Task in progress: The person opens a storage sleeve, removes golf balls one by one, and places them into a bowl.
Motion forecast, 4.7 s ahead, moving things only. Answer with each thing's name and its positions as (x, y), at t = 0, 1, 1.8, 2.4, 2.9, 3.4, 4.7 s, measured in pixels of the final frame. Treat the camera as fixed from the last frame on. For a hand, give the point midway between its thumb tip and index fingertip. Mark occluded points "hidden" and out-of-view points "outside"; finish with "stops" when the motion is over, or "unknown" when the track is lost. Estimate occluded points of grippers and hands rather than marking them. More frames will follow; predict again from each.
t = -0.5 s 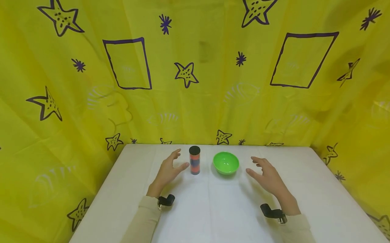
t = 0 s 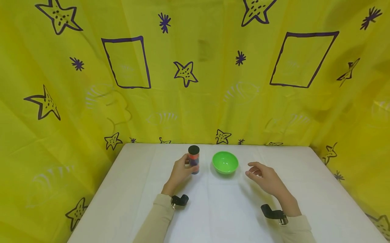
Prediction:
clear plastic storage sleeve: (194, 161) (198, 166) (202, 173) (204, 176) (204, 176) (203, 177) (195, 172)
black round cap: (194, 149) (204, 161) (215, 171) (219, 175) (219, 178) stops
orange golf ball: (194, 156) (201, 163) (208, 171) (212, 175) (212, 177) (211, 178) (204, 172)
blue golf ball: (194, 162) (197, 166) (199, 173) (201, 175) (202, 177) (201, 177) (193, 172)
orange golf ball: (194, 169) (194, 168) (193, 174) (193, 176) (193, 176) (192, 176) (184, 172)
left hand: (199, 162) (202, 169) (205, 176) (206, 178) (206, 179) (206, 179) (197, 175)
right hand: (250, 170) (243, 172) (226, 173) (221, 176) (220, 179) (220, 180) (224, 182)

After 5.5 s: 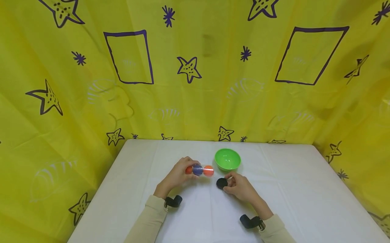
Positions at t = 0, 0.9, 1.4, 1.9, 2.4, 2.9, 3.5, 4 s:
clear plastic storage sleeve: (200, 170) (203, 172) (207, 174) (207, 174) (205, 172) stops
orange golf ball: (208, 171) (211, 173) (216, 176) (222, 178) (224, 177) (228, 173) (232, 170) (235, 163)
blue golf ball: (197, 170) (200, 171) (206, 174) (210, 175) (208, 173) stops
orange golf ball: (189, 170) (191, 171) (196, 172) (199, 172) (197, 171) (195, 170) (192, 170) (191, 170)
right hand: (228, 185) (227, 182) (224, 180) (225, 181) (227, 180) (230, 176) (235, 172) (238, 165)

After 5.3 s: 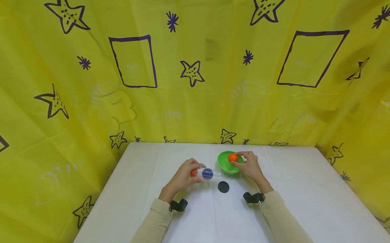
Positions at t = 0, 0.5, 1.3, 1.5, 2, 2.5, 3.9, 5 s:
blue golf ball: (207, 174) (207, 174) (207, 174) (207, 174) (207, 174) (212, 176) (224, 178) (233, 172)
orange golf ball: (194, 173) (194, 173) (194, 173) (194, 173) (194, 173) (201, 174) (212, 175) (212, 175)
right hand: (237, 159) (236, 160) (243, 160) (243, 164) (232, 177) (226, 181) (226, 180) (236, 174)

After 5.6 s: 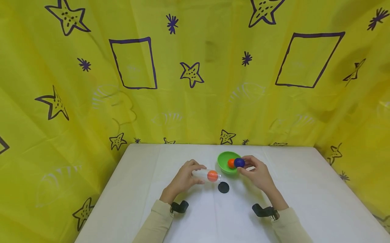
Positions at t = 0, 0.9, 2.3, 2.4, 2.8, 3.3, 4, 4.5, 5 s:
blue golf ball: (239, 163) (229, 155) (224, 163) (226, 166) stops
orange golf ball: (213, 175) (212, 176) (212, 176) (212, 176) (212, 176) (212, 175) (210, 175) (215, 177) (225, 179)
right hand: (242, 165) (233, 156) (229, 162) (230, 162) (235, 162) (237, 171) (226, 181) stops

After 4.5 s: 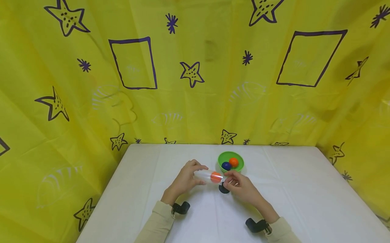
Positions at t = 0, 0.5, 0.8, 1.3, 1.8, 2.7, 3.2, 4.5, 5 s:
clear plastic storage sleeve: (209, 175) (208, 175) (206, 172) (204, 171) (204, 169) (204, 168) (203, 166) stops
orange golf ball: (216, 177) (226, 180) (226, 180) (231, 176) (239, 167) (239, 163) (238, 164) (234, 168) (234, 168)
left hand: (210, 177) (208, 175) (207, 174) (205, 172) stops
right hand: (226, 181) (226, 182) (227, 182) (233, 178) (241, 169) (242, 164) (240, 166) (242, 166) (246, 168)

